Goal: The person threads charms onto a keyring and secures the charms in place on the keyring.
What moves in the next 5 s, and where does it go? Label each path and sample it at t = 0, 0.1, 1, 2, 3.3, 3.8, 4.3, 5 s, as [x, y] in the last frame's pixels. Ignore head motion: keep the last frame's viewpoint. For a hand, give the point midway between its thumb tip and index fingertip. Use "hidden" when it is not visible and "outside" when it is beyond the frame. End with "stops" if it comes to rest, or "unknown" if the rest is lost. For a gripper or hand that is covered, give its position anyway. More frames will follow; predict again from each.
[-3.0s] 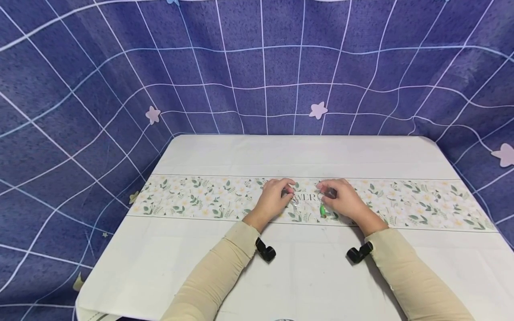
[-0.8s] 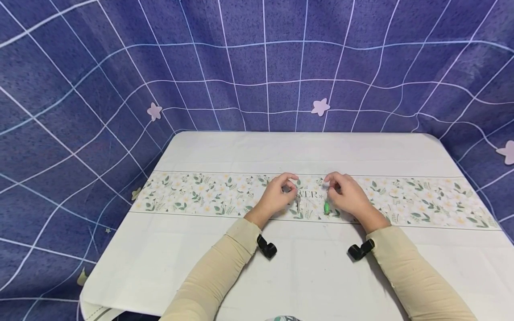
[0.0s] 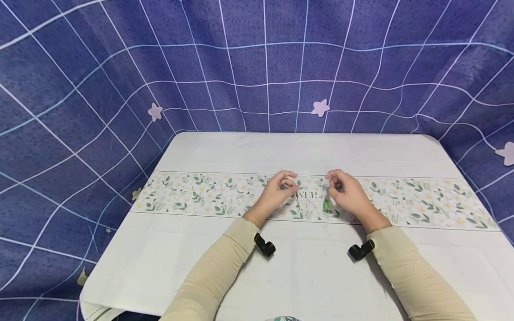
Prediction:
silver key with keyring: [297, 197] [297, 196] [297, 191] [296, 178] [299, 162] [301, 161] [303, 163] [304, 165]
small green charm: [326, 205] [326, 204] [324, 199] [321, 184] [311, 169] [308, 168] stops
left hand: [291, 181] [291, 181] [288, 176] [288, 165] [290, 148] [291, 148] [292, 151] [293, 153]
right hand: [324, 183] [323, 182] [321, 177] [318, 168] [312, 154] [310, 154] [308, 156] [307, 157]

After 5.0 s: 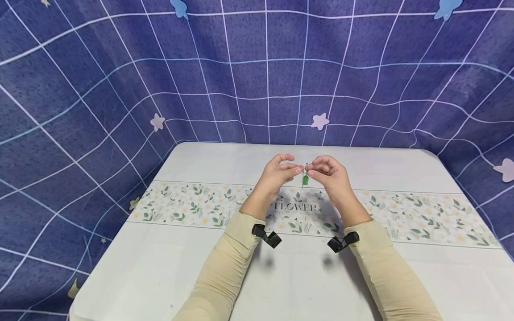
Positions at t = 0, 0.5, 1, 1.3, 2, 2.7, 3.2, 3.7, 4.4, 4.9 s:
small green charm: [305, 179] [308, 180] [307, 180] [307, 179] [309, 180] [309, 181] [310, 181] [308, 184] [308, 182] [303, 198]

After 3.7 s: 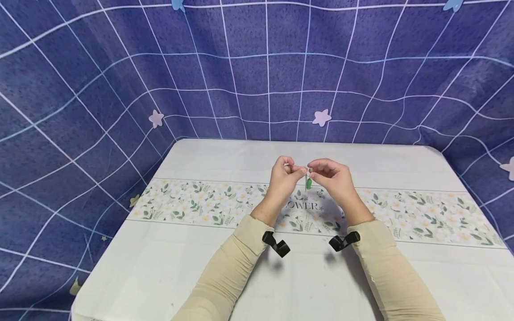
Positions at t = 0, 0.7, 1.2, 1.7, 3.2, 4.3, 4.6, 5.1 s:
small green charm: [309, 183] [309, 181] [304, 197] [304, 197] [304, 197] [309, 198] stops
right hand: [305, 169] [305, 168] [305, 167] [307, 182] [306, 209] [307, 202] [307, 195] [311, 186]

